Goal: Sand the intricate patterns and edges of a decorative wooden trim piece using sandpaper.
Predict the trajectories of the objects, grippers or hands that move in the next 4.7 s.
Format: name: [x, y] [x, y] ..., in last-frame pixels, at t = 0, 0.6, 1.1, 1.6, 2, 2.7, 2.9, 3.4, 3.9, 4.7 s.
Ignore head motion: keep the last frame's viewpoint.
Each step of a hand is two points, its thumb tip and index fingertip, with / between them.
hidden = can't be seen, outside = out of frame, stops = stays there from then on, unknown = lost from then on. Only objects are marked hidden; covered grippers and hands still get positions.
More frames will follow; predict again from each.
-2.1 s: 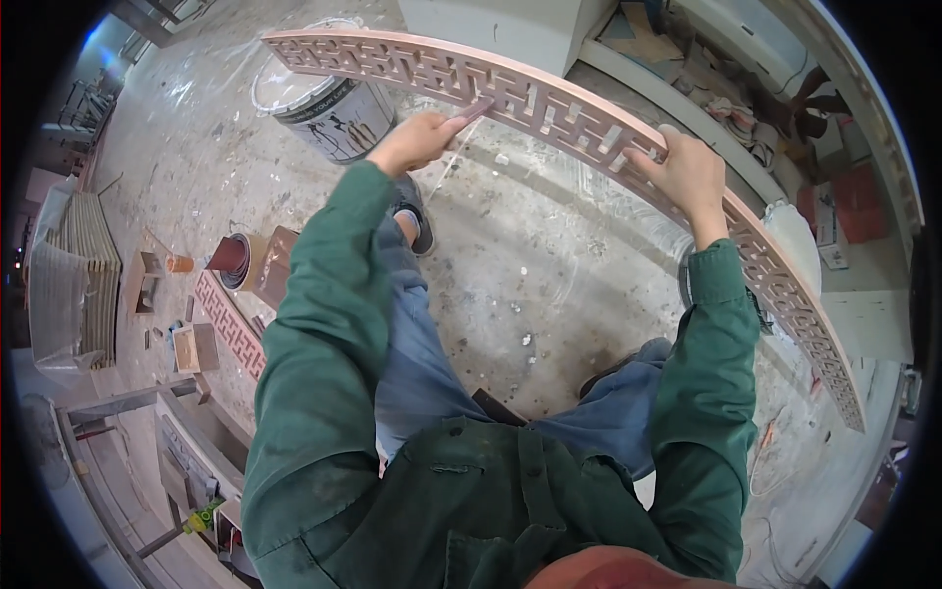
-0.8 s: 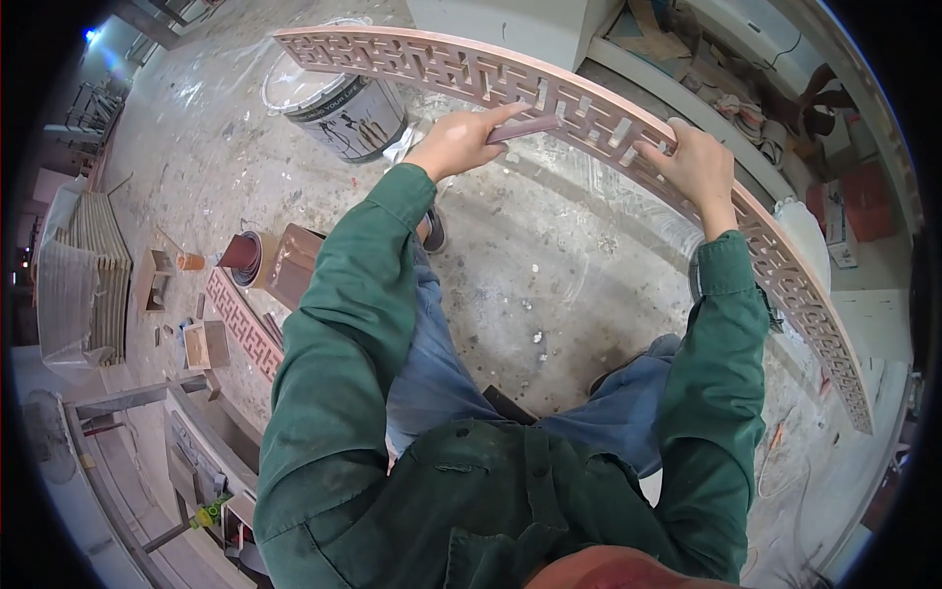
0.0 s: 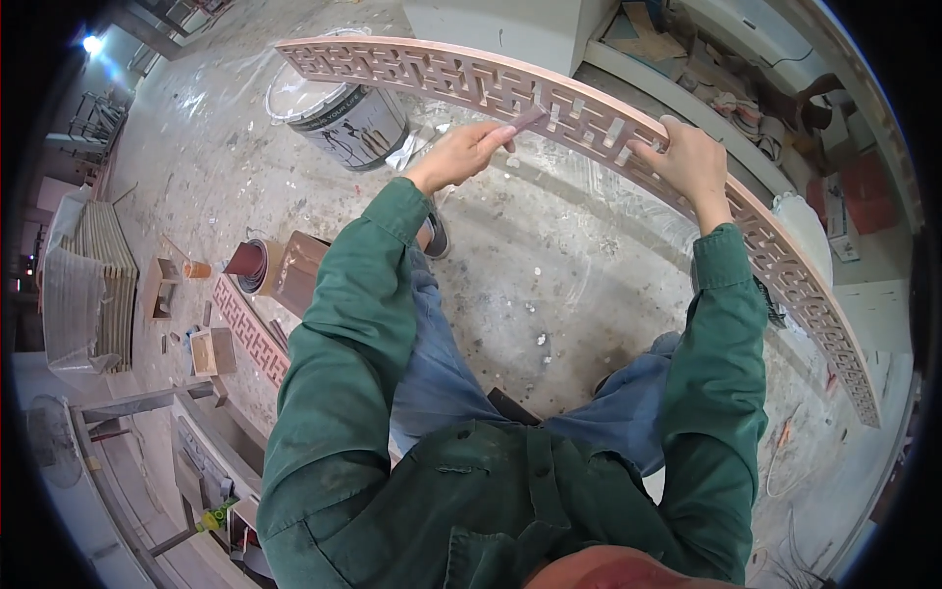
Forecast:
long wooden lattice trim piece: [596, 121] [596, 120] [596, 122] [598, 123] [595, 121] [601, 126] [605, 131] stops
sandpaper-wrapped sanding stick: [515, 127] [502, 121] [491, 121] [507, 114] [505, 108] [501, 112] [497, 106] [497, 97] [501, 87] [515, 117]
left hand: [512, 133]/[510, 148] [504, 117]/[500, 151] [501, 120]/[497, 141] [506, 137]/[518, 99] [501, 128]/[507, 91] [476, 158]/[491, 115] [484, 138]/[492, 103] [487, 127]/[485, 105] [497, 107]/[487, 101] [507, 142]/[497, 131]
right hand: [634, 145]/[669, 147] [634, 145]/[668, 147] [633, 146]/[668, 147] [635, 145]/[671, 149] [632, 145]/[669, 148] [630, 146]/[656, 138] [629, 147]/[654, 137] [627, 139]/[652, 133] [632, 140]/[658, 137] [636, 141]/[662, 138]

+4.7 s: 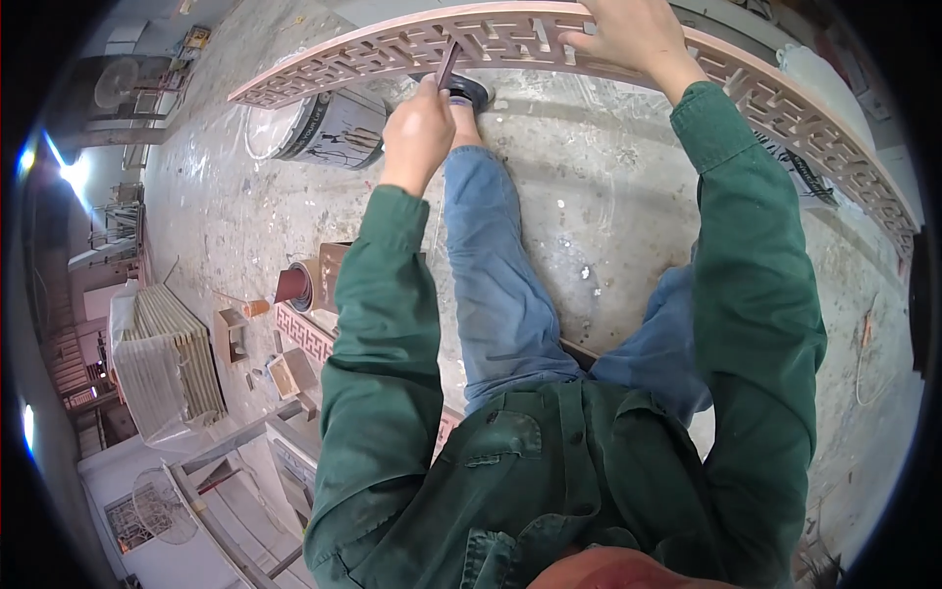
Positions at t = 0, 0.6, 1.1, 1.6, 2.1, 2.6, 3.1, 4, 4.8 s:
sandpaper-wrapped sanding stick: [445, 68] [424, 57] [422, 48] [423, 51] [438, 49] [440, 51] [442, 56] [445, 51] [457, 138]
left hand: [446, 95]/[435, 88] [423, 76]/[417, 70] [425, 52]/[420, 63] [429, 61]/[422, 66] [436, 72]/[428, 72] [441, 76]/[432, 76] [445, 78]/[434, 84] [450, 65]/[439, 69] [438, 164]/[434, 164]
right hand: [572, 36]/[600, 20] [569, 33]/[600, 18] [554, 36]/[578, 16] [565, 37]/[591, 21] [564, 38]/[591, 18] [567, 37]/[592, 15] [570, 39]/[592, 16] stops

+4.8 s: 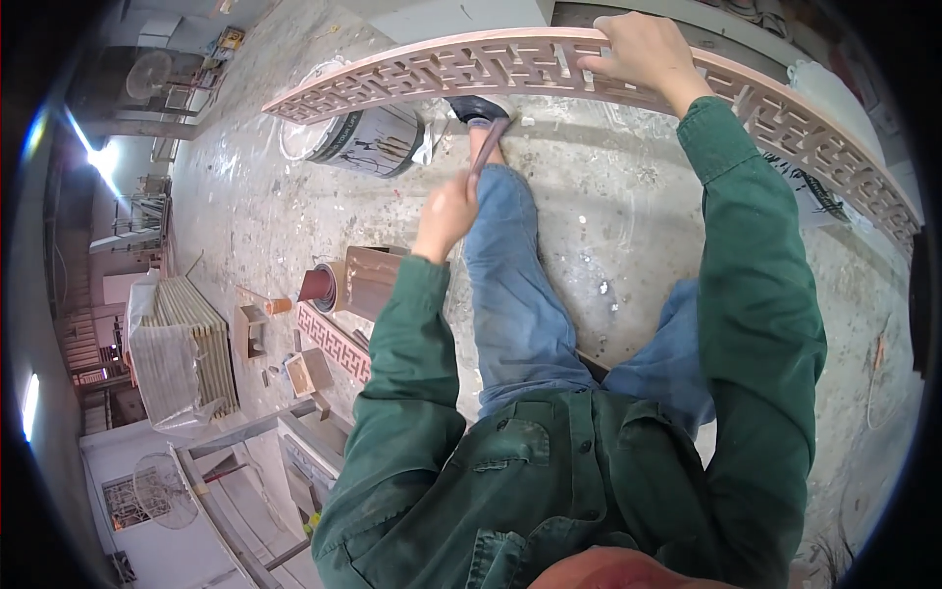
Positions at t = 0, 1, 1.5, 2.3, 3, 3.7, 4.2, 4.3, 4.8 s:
long wooden lattice trim piece: [564, 62] [573, 59] [575, 58] [578, 59] [572, 58] [567, 58] [597, 55] [597, 54] [894, 223]
sandpaper-wrapped sanding stick: [486, 150] [411, 86] [415, 87] [417, 80] [416, 69] [411, 166] [429, 168] [423, 164] [620, 103]
left hand: [467, 174]/[464, 174] [398, 130]/[400, 96] [411, 135]/[411, 100] [419, 124]/[415, 90] [415, 94]/[415, 67] [414, 194]/[410, 185] [435, 203]/[451, 197] [426, 197]/[449, 184] [619, 184]/[595, 150]
right hand: [584, 61]/[614, 44] [590, 62]/[613, 40] [592, 61]/[612, 40] [594, 59]/[615, 39] [589, 57]/[610, 37] [588, 60]/[611, 37] [638, 60]/[659, 31] [626, 65]/[647, 36] [613, 120]/[606, 140]

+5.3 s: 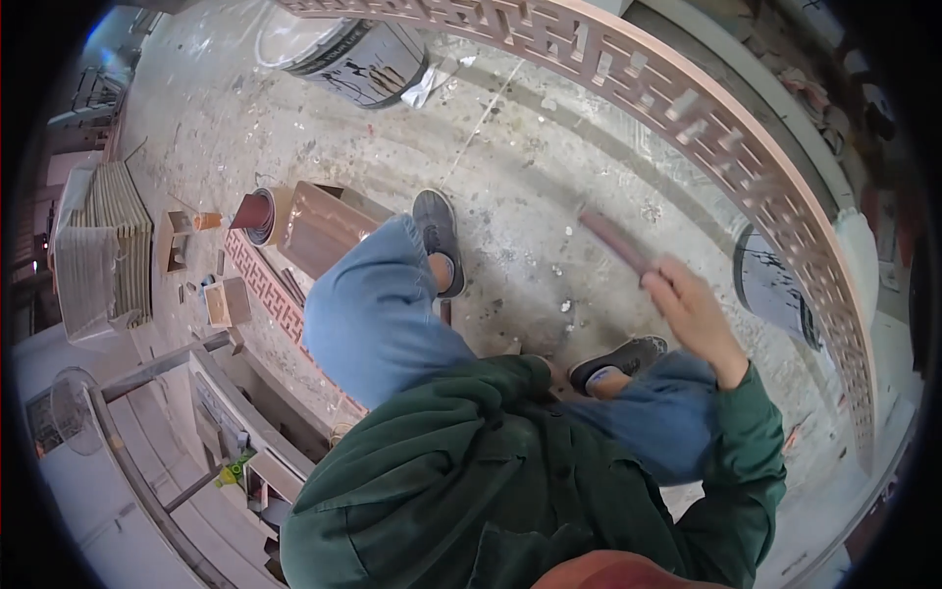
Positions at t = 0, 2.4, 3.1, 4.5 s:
left hand: [550, 388]/[553, 384] [673, 402]/[672, 396] [701, 420]/[699, 412] outside
right hand: [654, 281]/[658, 286] outside outside outside

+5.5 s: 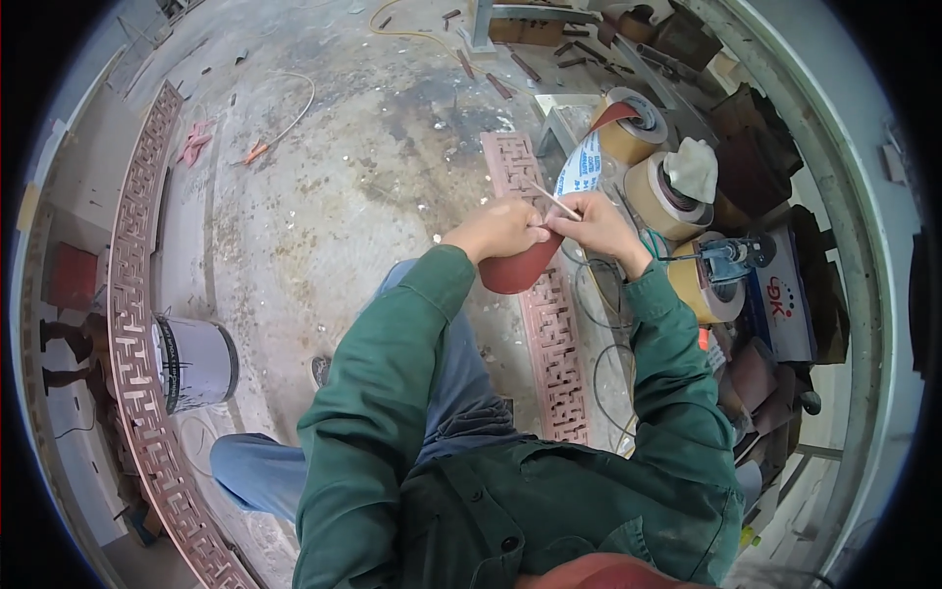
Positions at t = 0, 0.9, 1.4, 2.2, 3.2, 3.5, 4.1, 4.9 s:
thin bare wooden stick: [561, 205] [574, 183] [440, 278] [219, 460] outside outside outside outside
red sandpaper piece with blue-printed backing: [521, 262] [531, 263] [611, 361] [250, 474] outside outside outside outside
left hand: [542, 236]/[530, 232] [550, 233]/[544, 229] [647, 433]/[649, 424] [179, 474]/[192, 464] outside outside outside outside
right hand: [551, 223]/[553, 228] [550, 206]/[551, 220] [627, 124]/[635, 136] [246, 435]/[248, 448] [231, 575]/[222, 569] [237, 588]/outside [237, 588]/[230, 588] [235, 573]/[238, 578]

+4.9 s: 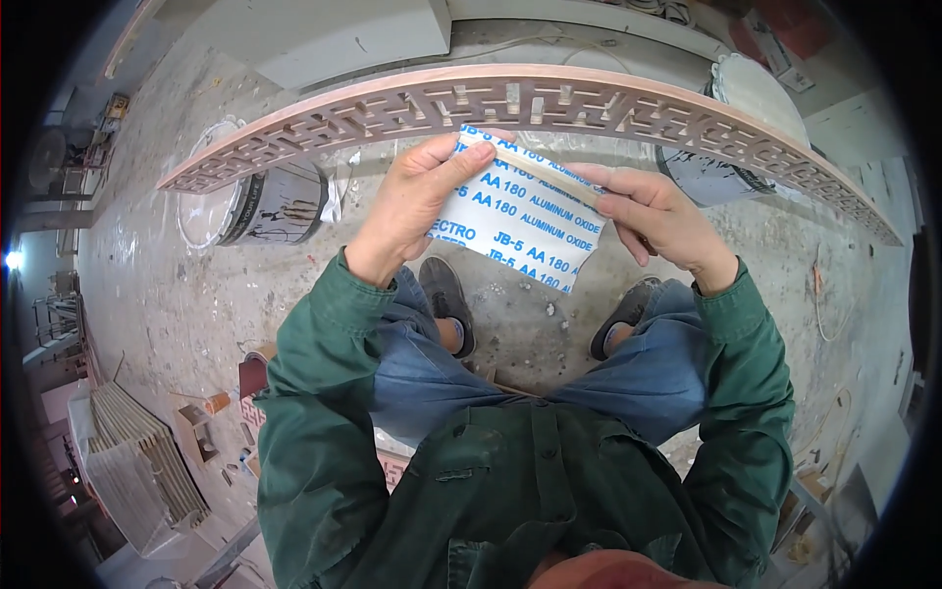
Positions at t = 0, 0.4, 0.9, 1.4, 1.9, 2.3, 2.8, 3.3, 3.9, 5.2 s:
thin bare wooden stick: [542, 171] [512, 155] [552, 173] [526, 173] hidden hidden hidden [599, 196] [562, 161] hidden
red sandpaper piece with blue-printed backing: [520, 211] [499, 202] [528, 209] [516, 216] [518, 220] [524, 235] [536, 158] [526, 126] [455, 94] [552, 110]
left hand: [488, 148]/[506, 142] [474, 146]/[493, 133] [504, 160]/[523, 145] [488, 139]/[506, 170] [501, 164]/[517, 169] [516, 195]/[529, 180] [550, 152]/[548, 130] [546, 106]/[526, 97] [456, 63]/[442, 55] [599, 125]/[582, 115]
right hand: [600, 201]/[565, 175] [588, 194]/[554, 159] [601, 203]/[571, 174] [591, 204]/[552, 170] [600, 214]/[554, 176] [587, 234]/[567, 224] [595, 182]/[585, 182] [624, 176]/[628, 194] [614, 274]/[601, 249] [596, 142]/[610, 141]

